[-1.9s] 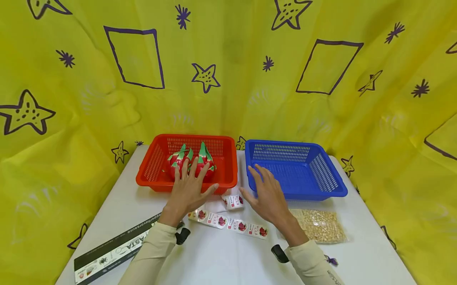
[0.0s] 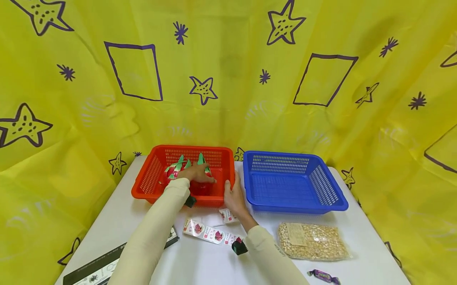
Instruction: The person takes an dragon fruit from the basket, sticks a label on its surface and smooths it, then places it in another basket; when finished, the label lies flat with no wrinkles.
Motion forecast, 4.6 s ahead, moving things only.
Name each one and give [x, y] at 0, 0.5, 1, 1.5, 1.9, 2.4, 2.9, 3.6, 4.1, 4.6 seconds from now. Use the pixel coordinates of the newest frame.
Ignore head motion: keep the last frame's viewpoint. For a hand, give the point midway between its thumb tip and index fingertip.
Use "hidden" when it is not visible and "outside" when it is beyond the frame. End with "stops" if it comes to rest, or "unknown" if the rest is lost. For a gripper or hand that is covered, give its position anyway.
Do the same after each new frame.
red dragon fruit with green tips: [203, 176] [205, 170] [202, 220] [205, 240] [209, 240] [206, 241] [205, 242] [200, 243] [203, 241] [205, 239]
white dragon fruit label sticker: [233, 239] [233, 239] [233, 239] [233, 239] [233, 239] [225, 240] [236, 218] [196, 252] [199, 249] [201, 243]
left hand: [216, 173] [215, 173] [215, 214] [215, 235] [218, 235] [215, 237] [213, 237] [204, 227] [208, 232] [209, 228]
right hand: [234, 174] [233, 174] [236, 174] [230, 185] [232, 233] [233, 235] [250, 217] [208, 240] [210, 230] [207, 238]

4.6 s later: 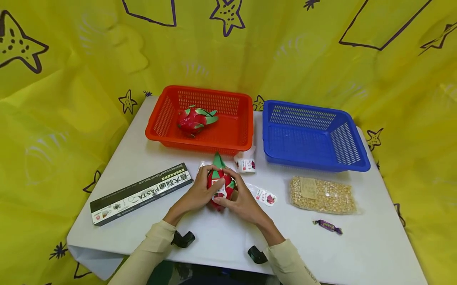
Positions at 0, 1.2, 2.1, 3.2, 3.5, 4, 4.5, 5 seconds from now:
red dragon fruit with green tips: [221, 184] [221, 186] [220, 187] [276, 153] [291, 131] [284, 137] [281, 138] [279, 138]
white dragon fruit label sticker: [220, 190] [220, 188] [218, 189] [284, 158] [299, 132] [287, 135] [283, 137] [283, 138]
left hand: [224, 175] [226, 176] [219, 172] [261, 144] [278, 138] [280, 142] stops
right hand: [222, 184] [222, 184] [221, 183] [275, 148] [293, 122] [287, 129] [281, 133] [282, 132]

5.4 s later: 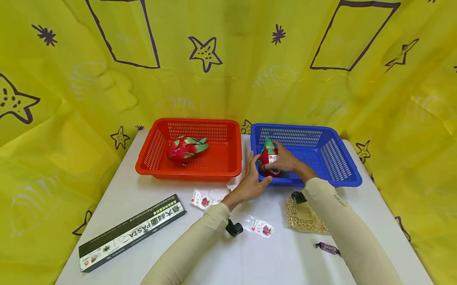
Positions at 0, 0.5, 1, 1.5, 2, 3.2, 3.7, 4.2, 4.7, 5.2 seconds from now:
red dragon fruit with green tips: [184, 150] [184, 150] [184, 150] [184, 150] [184, 150] [185, 152] [186, 155] [185, 157] [183, 150] [198, 213]
left hand: [268, 165] [268, 164] [265, 178] [230, 205] [229, 199] [201, 139] [198, 150] [198, 151] [195, 139] [206, 195]
right hand: [272, 153] [274, 151] [273, 149] [252, 189] [242, 175] [242, 152] stops

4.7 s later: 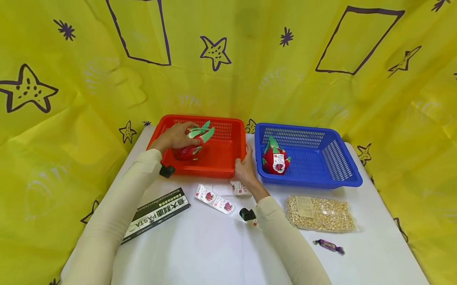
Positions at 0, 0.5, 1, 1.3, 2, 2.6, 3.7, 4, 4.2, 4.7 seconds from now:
red dragon fruit with green tips: [189, 146] [203, 205] [214, 211] [216, 211] [216, 209] [216, 207] stops
white dragon fruit label sticker: [253, 223] [253, 223] [253, 223] [253, 223] [259, 221] [271, 214] [226, 207] [227, 210] [228, 207] [224, 204]
left hand: [202, 135] [212, 188] [219, 202] [225, 207] [224, 204] [224, 205] [224, 206] [225, 200] stops
right hand: [246, 149] [245, 150] [246, 153] [251, 187] [260, 219] [270, 210] [227, 199] [230, 202] [227, 210] [226, 213]

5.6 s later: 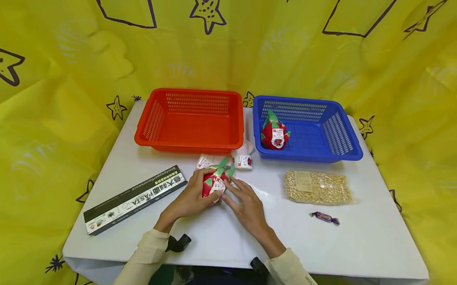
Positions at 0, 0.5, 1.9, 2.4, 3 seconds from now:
red dragon fruit with green tips: [214, 184] [215, 183] [292, 144] [306, 127] [303, 134]
white dragon fruit label sticker: [218, 188] [220, 187] hidden [306, 115] [302, 126]
left hand: [221, 182] [220, 179] [300, 136] [284, 131] [275, 128]
right hand: [226, 189] [225, 189] [298, 135] [306, 119] [302, 130]

